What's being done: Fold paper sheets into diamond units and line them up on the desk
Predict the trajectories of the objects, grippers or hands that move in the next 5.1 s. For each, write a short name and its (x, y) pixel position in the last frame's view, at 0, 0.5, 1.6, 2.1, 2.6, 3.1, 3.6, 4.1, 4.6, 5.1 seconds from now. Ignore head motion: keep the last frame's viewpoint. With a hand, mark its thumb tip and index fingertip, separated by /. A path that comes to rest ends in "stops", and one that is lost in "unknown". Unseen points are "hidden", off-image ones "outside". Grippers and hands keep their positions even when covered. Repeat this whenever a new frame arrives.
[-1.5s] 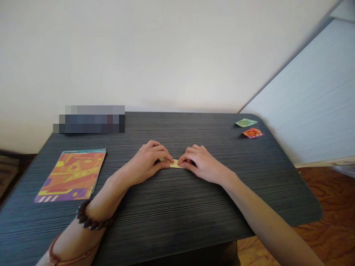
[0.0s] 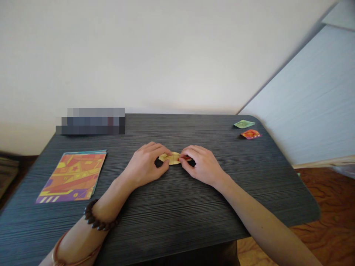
left hand: (166, 160)/(171, 157) (168, 159)/(170, 160) (165, 160)/(166, 154) (162, 155)/(163, 151) (162, 155)/(164, 152) (168, 169)/(169, 160) (161, 158)/(162, 157) (161, 159)/(163, 155) (158, 155)/(159, 152) (158, 154)/(159, 151)
right hand: (183, 159)/(182, 160) (180, 159)/(177, 160) (181, 157)/(178, 155) (179, 160)/(179, 153) (181, 155)/(181, 147) (184, 152)/(182, 150) (185, 157)/(181, 154) (185, 154)/(181, 154) (186, 153)/(184, 148) (184, 153)/(184, 152)

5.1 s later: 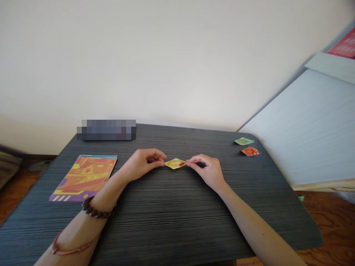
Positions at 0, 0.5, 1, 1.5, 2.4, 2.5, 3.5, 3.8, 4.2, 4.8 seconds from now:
yellow folded paper diamond: (175, 163) (174, 163) (174, 166) (174, 166) (179, 161) (181, 160) (257, 163) stops
left hand: (165, 163)/(165, 160) (170, 166)/(174, 164) (171, 166)/(176, 166) (171, 167)/(176, 167) (172, 168)/(168, 163) (174, 168)/(167, 160) (178, 171)/(173, 171) (177, 170)/(175, 171) (164, 162)/(166, 154) (123, 171)/(110, 158)
right hand: (189, 164)/(189, 163) (187, 166)/(184, 167) (180, 168)/(176, 163) (180, 168)/(177, 168) (192, 160)/(191, 158) (195, 157)/(195, 155) (272, 165)/(275, 161) (243, 166)/(243, 161) (181, 160)/(181, 156) (178, 156)/(177, 149)

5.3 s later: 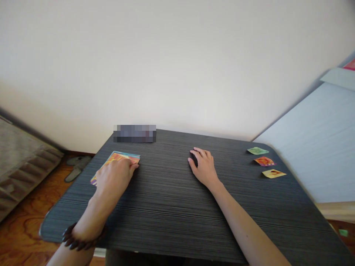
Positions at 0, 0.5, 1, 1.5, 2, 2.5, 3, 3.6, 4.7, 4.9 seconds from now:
orange patterned paper sheet: (115, 164) (149, 151) (191, 158) (191, 159) (189, 163) stops
left hand: (138, 163)/(132, 169) (155, 147)/(151, 144) (186, 149)/(185, 147) (187, 159)/(186, 151) (177, 143)/(185, 154) (185, 153)/(187, 155) stops
right hand: (192, 159)/(191, 152) (191, 160)/(190, 152) (196, 160)/(194, 159) (199, 158)/(197, 162) (199, 162)/(192, 158) (200, 161)/(193, 156) (208, 156)/(195, 154) (196, 163)/(196, 154) stops

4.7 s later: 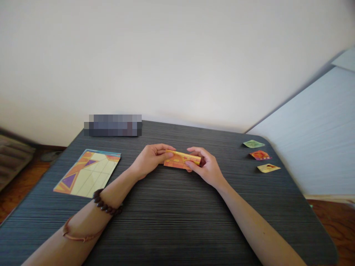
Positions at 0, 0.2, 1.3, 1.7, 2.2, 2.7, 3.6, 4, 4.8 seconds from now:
orange patterned paper sheet: (181, 160) (181, 160) (181, 160) (182, 163) (183, 167) (184, 170) (179, 163) (181, 170) (176, 165)
left hand: (174, 155)/(176, 152) (173, 153)/(176, 150) (173, 153)/(176, 151) (176, 156)/(179, 153) (181, 160)/(184, 159) (180, 159)/(182, 158) (172, 152)/(174, 151) (179, 160)/(180, 160) (172, 154)/(174, 155)
right hand: (189, 163)/(188, 151) (189, 163)/(189, 151) (189, 162)/(190, 150) (188, 163)/(186, 155) (186, 160)/(185, 162) (188, 161)/(187, 162) (194, 164)/(194, 170) (189, 166)/(187, 169) (198, 164)/(194, 167)

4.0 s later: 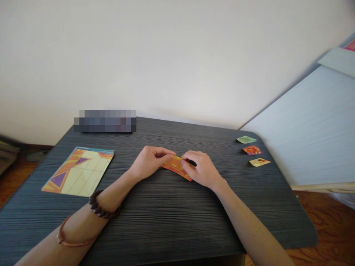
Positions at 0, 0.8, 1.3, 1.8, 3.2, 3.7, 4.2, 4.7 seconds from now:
orange patterned paper sheet: (176, 166) (172, 161) (168, 178) (170, 175) (186, 165) (178, 168) (179, 168) (174, 164)
left hand: (174, 156)/(176, 156) (167, 150)/(169, 151) (173, 163)/(173, 169) (168, 165)/(170, 169) (163, 157)/(164, 160) (170, 162)/(172, 163) (163, 153)/(167, 152) (173, 163)/(177, 160)
right hand: (184, 161)/(182, 164) (193, 159)/(189, 162) (187, 164)/(184, 168) (183, 164)/(184, 170) (197, 154)/(199, 161) (188, 159)/(188, 164) (191, 158)/(192, 163) (183, 163)/(183, 160)

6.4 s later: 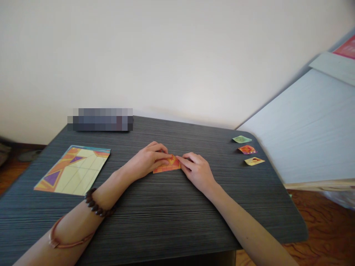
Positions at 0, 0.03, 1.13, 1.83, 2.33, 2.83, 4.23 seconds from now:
left hand: (168, 161)/(173, 158) (168, 161)/(174, 157) (166, 159)/(172, 155) (167, 161)/(175, 157) (165, 160)/(174, 157) (173, 160)/(171, 158) (175, 164)/(174, 162)
right hand: (182, 163)/(176, 158) (182, 164)/(175, 158) (182, 167)/(172, 160) (183, 167)/(172, 159) (184, 169)/(173, 158) (185, 170)/(175, 160) (186, 163)/(182, 160)

